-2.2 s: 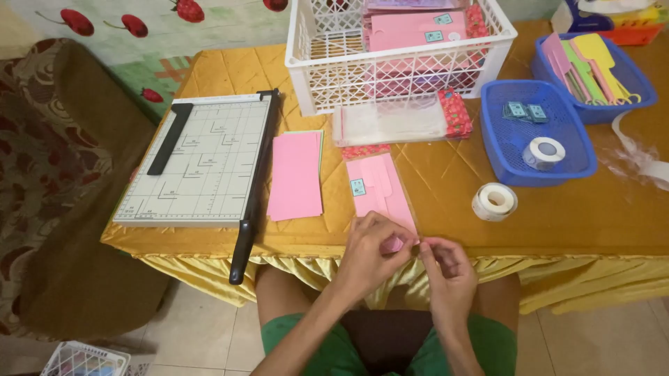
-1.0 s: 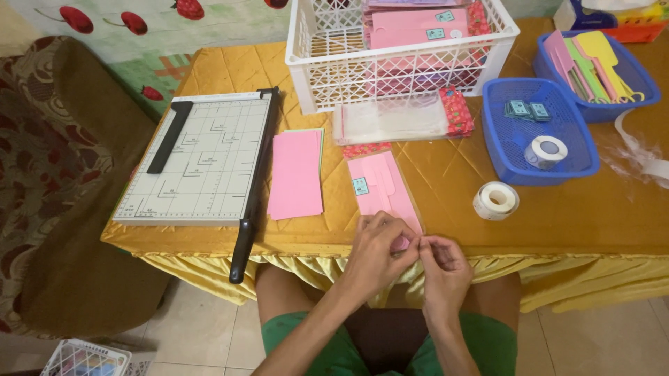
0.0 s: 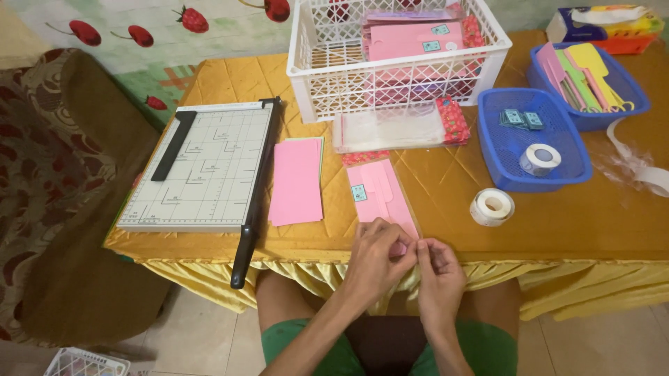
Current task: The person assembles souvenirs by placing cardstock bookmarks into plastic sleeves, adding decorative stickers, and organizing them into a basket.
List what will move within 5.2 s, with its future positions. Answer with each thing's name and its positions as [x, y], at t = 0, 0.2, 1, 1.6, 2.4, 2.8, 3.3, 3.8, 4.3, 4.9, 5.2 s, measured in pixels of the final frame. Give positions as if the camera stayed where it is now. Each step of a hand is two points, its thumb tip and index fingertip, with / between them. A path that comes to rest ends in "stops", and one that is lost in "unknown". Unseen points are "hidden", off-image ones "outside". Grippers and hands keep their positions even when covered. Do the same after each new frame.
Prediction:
clear sleeve with pink card and spatula: [379, 200] [379, 199] [379, 198] [380, 197] [378, 197] [382, 205] [382, 205] [383, 208] [368, 209] stops
thin clear adhesive liner strip: hidden hidden [420, 255] [420, 255] [398, 289] [397, 292] [380, 305] [358, 317] [340, 339] [416, 319] [626, 190]
left hand: [418, 247]/[409, 249] [417, 246]/[410, 248] [414, 237]/[418, 235] [412, 232]/[417, 233] [410, 232]/[418, 231] [339, 230]/[338, 244] [382, 294]/[381, 298] [366, 299]/[363, 307] [348, 321]/[345, 325] [413, 327]/[407, 322] [402, 303]/[409, 299]
right hand: [423, 244]/[420, 241] [423, 244]/[419, 242] [433, 251]/[427, 246] [437, 258]/[429, 256] [409, 311]/[405, 309] [408, 307]/[404, 310] [412, 285]/[392, 284] [382, 263]/[378, 261] [383, 256]/[368, 263] [429, 310]/[429, 308] [648, 184]/[660, 176]

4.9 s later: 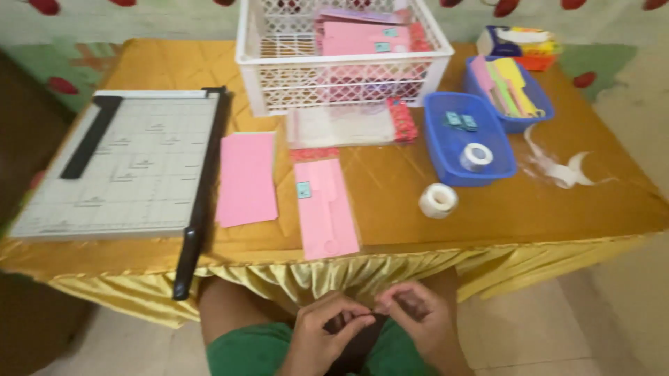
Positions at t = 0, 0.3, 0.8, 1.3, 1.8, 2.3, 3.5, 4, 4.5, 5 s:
clear sleeve with pink card and spatula: [324, 203] [324, 203] [324, 203] [324, 203] [333, 235] [348, 248] [344, 239] stops
thin clear adhesive liner strip: [374, 311] [542, 184] [543, 158] hidden hidden hidden hidden hidden hidden hidden
left hand: [373, 319]/[367, 316] [362, 297]/[368, 293] [355, 294]/[362, 292] [286, 252]/[287, 273] [313, 270]/[321, 265] [338, 272]/[337, 258] [350, 284]/[343, 251] [350, 285]/[342, 254] [317, 299]/[304, 290] [329, 315]/[320, 299]
right hand: [385, 302]/[385, 300] [558, 178]/[566, 172] [553, 153]/[554, 147] [403, 246]/[398, 251] [365, 295]/[359, 298] [368, 325]/[365, 300] [366, 296]/[358, 290] [387, 293]/[373, 286] [367, 298]/[361, 284] [372, 309]/[372, 275]

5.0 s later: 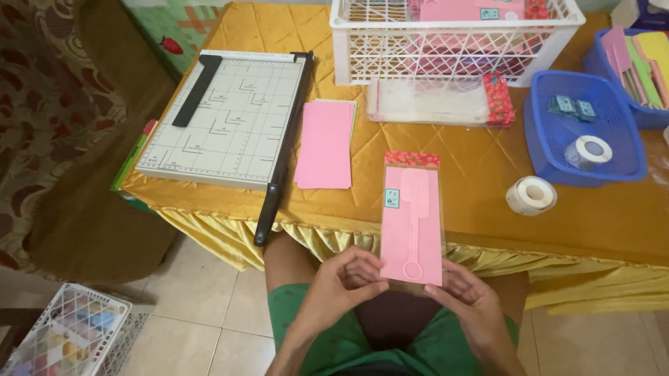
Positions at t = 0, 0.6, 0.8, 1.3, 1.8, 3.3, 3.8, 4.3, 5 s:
clear sleeve with pink card and spatula: [412, 219] [419, 218] [420, 218] [417, 219] [417, 215] [416, 208] [419, 209] [419, 206] [427, 204]
left hand: [388, 287]/[382, 270] [392, 287]/[394, 267] [390, 278]/[394, 266] [395, 282]/[397, 266] [395, 279]/[399, 261] [386, 267]/[395, 251] [382, 272]/[397, 253] [395, 269]/[399, 254] [395, 264]/[402, 250]
right hand: [429, 292]/[433, 259] [435, 295]/[462, 244] [435, 294]/[449, 255] [440, 294]/[447, 268] [440, 289]/[443, 268] [429, 291]/[434, 256] [430, 279]/[433, 259] [432, 279]/[438, 253] [448, 270]/[449, 253]

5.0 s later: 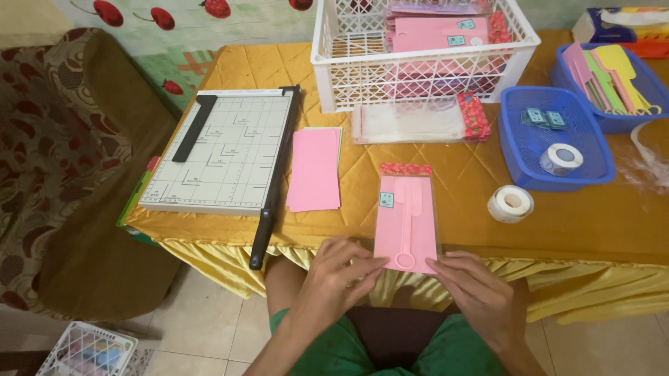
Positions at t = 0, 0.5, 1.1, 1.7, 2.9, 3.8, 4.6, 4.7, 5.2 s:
clear sleeve with pink card and spatula: [406, 216] [406, 217] [399, 219] [419, 279] [414, 194] [403, 196] stops
left hand: [382, 276]/[386, 262] [378, 262]/[386, 256] [386, 268]/[381, 260] [389, 246]/[392, 223] [387, 234]/[403, 230] [391, 226]/[394, 213] [403, 201]/[404, 192] [404, 211]/[408, 199] [397, 208]/[401, 200]
right hand: [435, 279]/[433, 262] [438, 274]/[435, 260] [439, 266]/[435, 258] [466, 234]/[479, 211] [480, 236]/[446, 235] [415, 261]/[416, 241] [435, 246]/[436, 223] [420, 237]/[419, 224] [498, 222]/[535, 199]

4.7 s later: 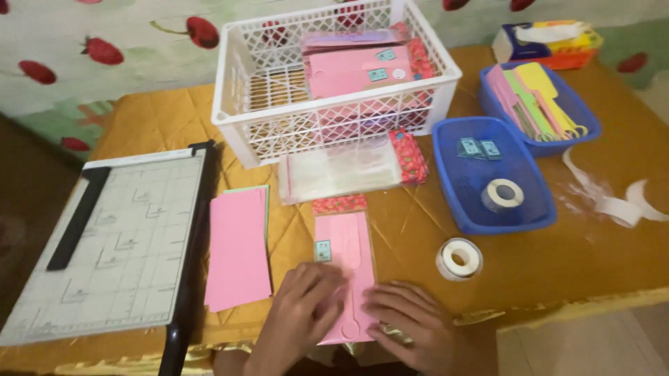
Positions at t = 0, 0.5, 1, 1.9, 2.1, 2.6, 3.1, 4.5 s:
roll of white round stickers: [459, 259] [459, 259] [396, 270] [386, 251] [386, 250] [389, 250] [390, 254] [398, 251]
left hand: [344, 296]/[346, 281] [333, 299]/[338, 285] [374, 295]/[383, 254] [385, 271]/[388, 263] [389, 266]/[389, 260] [396, 256]/[388, 265] [392, 254]/[396, 258] [404, 263]/[402, 257]
right hand: [366, 328]/[363, 311] [450, 285]/[484, 252] [401, 289]/[403, 233] [403, 262]/[402, 240] [405, 256]/[394, 238] [411, 248]/[411, 244] [414, 250]/[413, 247] [413, 257]/[409, 240]

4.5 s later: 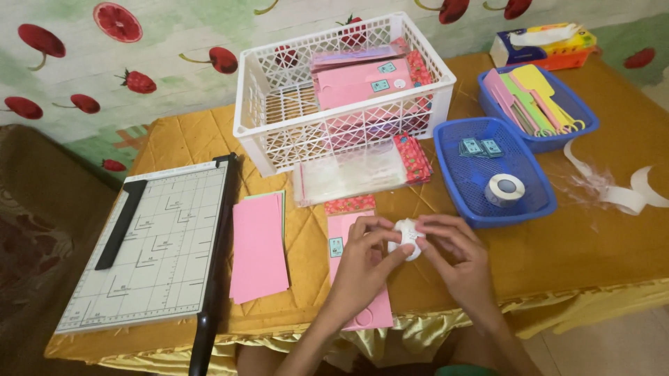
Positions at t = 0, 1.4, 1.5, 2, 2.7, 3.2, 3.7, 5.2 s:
roll of white round stickers: [406, 239] [401, 242] [404, 240] [421, 208] [427, 214] stops
round white sticker: [412, 232] [413, 239] [419, 240] [472, 228] [431, 281] [364, 323] [346, 303] [334, 212]
left hand: [411, 247]/[409, 243] [406, 255]/[404, 248] [409, 253]/[406, 244] [422, 223]/[418, 214] [412, 269]/[409, 284] [346, 330]/[344, 342] [336, 309]/[337, 308] [320, 221]/[319, 220]
right hand: [419, 243]/[416, 228] [414, 250]/[416, 243] [426, 243]/[425, 238] [489, 232]/[487, 237] [446, 285]/[445, 283] [390, 336]/[390, 317] [424, 290]/[422, 275] [344, 212]/[343, 210]

